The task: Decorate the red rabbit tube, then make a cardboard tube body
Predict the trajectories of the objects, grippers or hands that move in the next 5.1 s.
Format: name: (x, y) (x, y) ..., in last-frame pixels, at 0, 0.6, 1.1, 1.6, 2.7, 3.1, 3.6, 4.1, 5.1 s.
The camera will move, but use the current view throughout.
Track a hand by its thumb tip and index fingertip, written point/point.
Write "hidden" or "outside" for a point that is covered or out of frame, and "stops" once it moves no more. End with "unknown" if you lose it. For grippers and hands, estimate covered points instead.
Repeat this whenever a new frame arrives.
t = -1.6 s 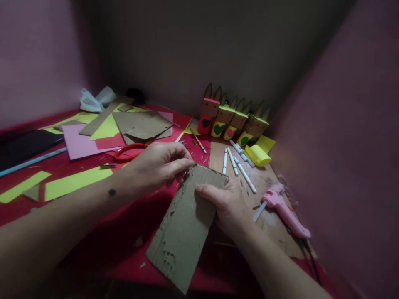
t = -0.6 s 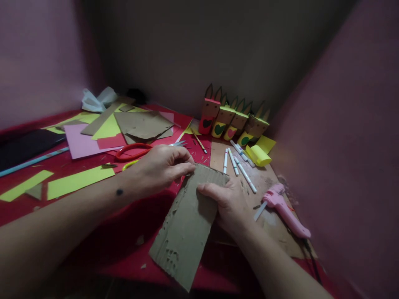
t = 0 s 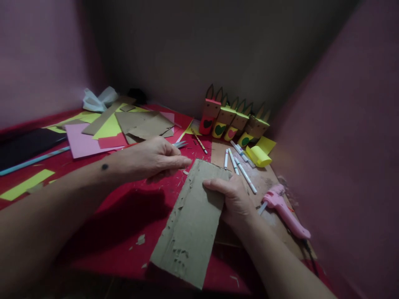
rectangular corrugated cardboard piece: (191, 220) (201, 216) (201, 221) (200, 226) (198, 224) (198, 224) (203, 202) (199, 173) (199, 198)
left hand: (189, 162)/(172, 172) (199, 178)/(186, 187) (202, 194)/(204, 199) (199, 194)/(203, 207) (198, 194)/(201, 198) (198, 193)/(201, 198) (189, 174)/(188, 178) (177, 156)/(171, 158) (192, 177)/(190, 185)
right hand: (203, 183)/(203, 174) (206, 174)/(215, 154) (204, 182)/(208, 193) (202, 189)/(203, 196) (210, 187)/(214, 199) (206, 190)/(208, 202) (218, 195)/(221, 204) (238, 216)/(252, 230) (195, 170)/(199, 171)

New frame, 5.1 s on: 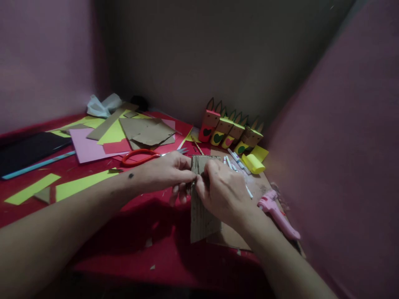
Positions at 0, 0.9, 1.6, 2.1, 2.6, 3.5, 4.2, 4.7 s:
rectangular corrugated cardboard piece: (204, 202) (203, 200) (204, 200) (204, 197) (205, 195) (200, 201) (198, 194) (203, 214)
left hand: (199, 182)/(197, 189) (198, 184)/(200, 188) (198, 182)/(200, 186) (197, 180)/(196, 184) (195, 179)/(193, 183) (206, 180)/(204, 179) (202, 177)/(199, 178) (203, 196)/(204, 191)
right hand: (201, 176)/(204, 177) (214, 176)/(215, 183) (213, 173)/(212, 183) (215, 173)/(218, 180) (234, 167)/(231, 173) (213, 174)/(213, 180) (229, 169)/(222, 171) (202, 176)/(207, 181)

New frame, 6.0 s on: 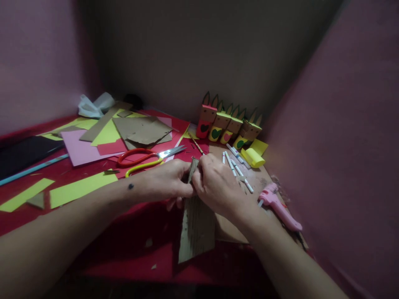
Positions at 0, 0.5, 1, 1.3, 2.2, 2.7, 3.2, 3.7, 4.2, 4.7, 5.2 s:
rectangular corrugated cardboard piece: (198, 213) (197, 214) (195, 214) (194, 216) (187, 209) (196, 213) (197, 212) (196, 212) (200, 202) (200, 203) (204, 207)
left hand: (195, 194)/(197, 191) (197, 196)/(197, 194) (198, 196)/(197, 194) (197, 196)/(199, 195) (194, 169)/(186, 174) (195, 168)/(190, 177) (196, 168)/(195, 177) (197, 168)/(195, 178) (193, 164)/(193, 173) (197, 162)/(193, 173) (205, 172)/(201, 181)
right hand: (198, 168)/(197, 173) (202, 171)/(202, 176) (200, 167)/(203, 176) (206, 169)/(205, 176) (209, 171)/(210, 178) (195, 172)/(196, 178) (202, 170)/(202, 176) (203, 170)/(203, 176) (231, 151)/(232, 159) (208, 161)/(210, 161) (207, 167)/(203, 169)

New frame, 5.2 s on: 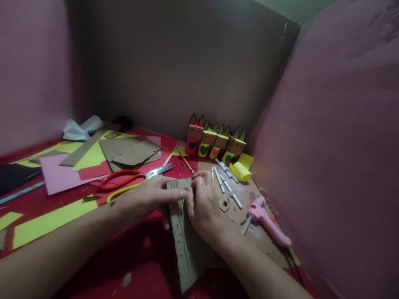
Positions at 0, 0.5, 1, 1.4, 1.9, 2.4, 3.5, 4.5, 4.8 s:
rectangular corrugated cardboard piece: (189, 231) (185, 219) (192, 225) (198, 171) (213, 174) (207, 178) stops
left hand: (189, 193)/(186, 203) (183, 188)/(182, 193) (183, 183)/(184, 188) (176, 167)/(177, 170) (178, 174)/(177, 182) (179, 183)/(180, 186) (177, 195)/(183, 201) (177, 194)/(178, 198) (173, 197)/(172, 203)
right hand: (192, 187)/(188, 190) (203, 182)/(199, 185) (186, 186)/(183, 185) (188, 185)/(181, 181) (194, 182)/(195, 177) (189, 188)/(192, 180) (189, 188)/(189, 190) (191, 187)/(189, 184) (189, 188)/(184, 197)

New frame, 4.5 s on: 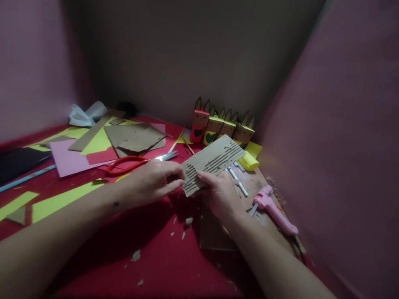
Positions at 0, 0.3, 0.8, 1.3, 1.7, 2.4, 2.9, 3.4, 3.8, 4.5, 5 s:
left hand: (182, 179)/(183, 183) (179, 183)/(178, 188) (179, 184)/(175, 189) (179, 182)/(177, 185) (164, 164)/(168, 163) (180, 186)/(182, 192) (183, 182)/(183, 186) (181, 179)/(180, 184) (183, 179)/(182, 183) (188, 178)/(181, 188) (179, 182)/(182, 186)
right hand: (196, 173)/(195, 169) (194, 174)/(190, 182) (192, 176)/(187, 177) (194, 175)/(190, 175) (196, 174)/(194, 172) (193, 180)/(193, 177) (195, 179)/(194, 174) (196, 180)/(194, 174) (197, 177)/(196, 178) (193, 182)/(184, 180) (192, 182)/(184, 181)

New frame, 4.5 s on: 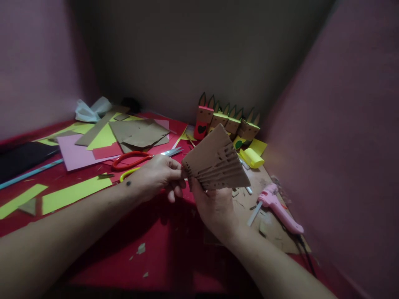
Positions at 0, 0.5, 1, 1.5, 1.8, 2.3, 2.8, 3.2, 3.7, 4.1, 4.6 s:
left hand: (191, 174)/(185, 184) (183, 178)/(185, 182) (180, 165)/(180, 169) (181, 176)/(183, 181) (184, 178)/(182, 182) (190, 168)/(183, 176) (184, 164)/(185, 166) (186, 169)/(185, 176) (183, 169)/(181, 176) (189, 167)/(184, 175) (188, 168)/(182, 175)
right hand: (197, 178)/(188, 176) (196, 178)/(188, 177) (205, 171)/(204, 172) (199, 176)/(192, 176) (199, 177)/(195, 183) (205, 174)/(204, 169) (207, 172)/(204, 170) (199, 176)/(195, 179) (200, 176)/(199, 181) (197, 173)/(196, 165) (197, 175)/(200, 161)

